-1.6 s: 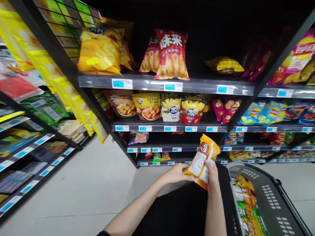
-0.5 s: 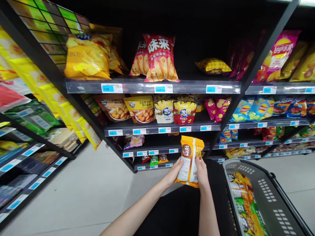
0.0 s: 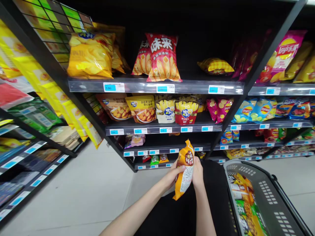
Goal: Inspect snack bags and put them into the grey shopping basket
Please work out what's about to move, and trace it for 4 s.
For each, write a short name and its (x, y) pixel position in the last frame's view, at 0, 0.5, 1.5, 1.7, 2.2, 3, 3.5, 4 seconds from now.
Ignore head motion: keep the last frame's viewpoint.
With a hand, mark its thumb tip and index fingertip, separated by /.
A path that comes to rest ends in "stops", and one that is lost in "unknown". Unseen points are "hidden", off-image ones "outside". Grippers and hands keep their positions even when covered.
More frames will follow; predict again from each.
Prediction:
orange peanut snack bag: (185, 170) (187, 160) (183, 170) (183, 167) (188, 161) (184, 158) (184, 160) (213, 170)
left hand: (186, 166)/(187, 156) (182, 159)/(181, 150) (186, 163)/(186, 165) (186, 163)/(184, 158) (190, 173)/(186, 154) (185, 160)/(176, 148) (186, 165)/(182, 153) (201, 168)/(201, 163)
right hand: (194, 157)/(190, 157) (182, 163)/(186, 153) (186, 162)/(185, 165) (186, 161)/(185, 161) (189, 167)/(192, 152) (188, 159)/(186, 152) (184, 160)/(184, 156) (211, 185)/(219, 169)

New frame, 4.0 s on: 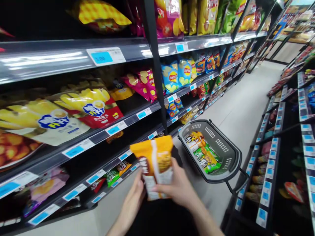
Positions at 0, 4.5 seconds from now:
orange peanut snack bag: (155, 167) (207, 187)
orange peanut snack bag: (124, 167) (131, 171)
left hand: (139, 177)/(145, 164) (131, 216)/(135, 214)

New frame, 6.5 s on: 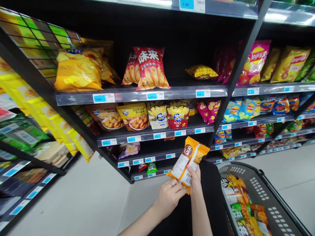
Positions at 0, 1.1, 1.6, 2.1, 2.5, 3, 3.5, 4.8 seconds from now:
orange peanut snack bag: (188, 163) (188, 164) (188, 164) (190, 163) (192, 163) (193, 163) (188, 164) (184, 172)
left hand: (184, 189)/(188, 191) (185, 190)/(187, 192) (184, 190)/(186, 192) (176, 181)/(177, 174) (175, 173)/(173, 182) (176, 176)/(177, 184) (182, 186)/(185, 183) (171, 182)/(192, 195)

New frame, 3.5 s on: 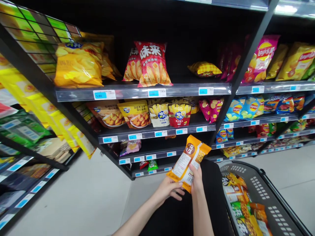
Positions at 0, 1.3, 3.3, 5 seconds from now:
orange peanut snack bag: (190, 162) (186, 170) (248, 200) (248, 200)
green peanut snack bag: (153, 165) (153, 165) (153, 165) (158, 172)
left hand: (184, 184)/(186, 181) (173, 180)/(194, 194) (166, 170)/(164, 171) (158, 175)/(160, 172)
right hand: (190, 163)/(192, 155) (197, 178)/(188, 160) unknown

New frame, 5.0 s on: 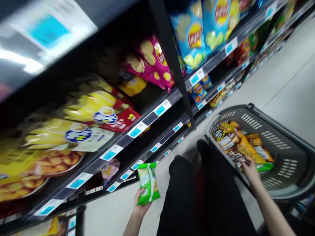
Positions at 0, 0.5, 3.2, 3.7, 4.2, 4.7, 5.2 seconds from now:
green peanut snack bag: (148, 183) outside hidden hidden hidden hidden hidden
left hand: (148, 188)/(150, 183) outside unknown

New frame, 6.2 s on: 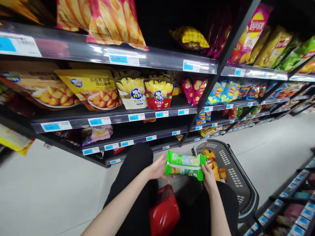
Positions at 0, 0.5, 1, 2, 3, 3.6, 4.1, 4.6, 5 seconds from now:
green peanut snack bag: (186, 165) (183, 176) (184, 178) (187, 168) (184, 166) (182, 163) stops
left hand: (169, 154)/(178, 163) (169, 182)/(174, 177) (168, 193)/(170, 184) (173, 160)/(169, 163) (169, 158)/(168, 158) (169, 155)/(169, 152) (167, 153)/(168, 154) (167, 154)/(170, 153) (168, 159)/(166, 148)
right hand: (201, 165)/(199, 162) (198, 170)/(198, 167) (201, 167)/(199, 168) (203, 165)/(205, 163) (200, 165)/(201, 163) (198, 165)/(199, 164) (194, 167)/(195, 163) (198, 166)/(198, 165) (195, 168)/(196, 162)

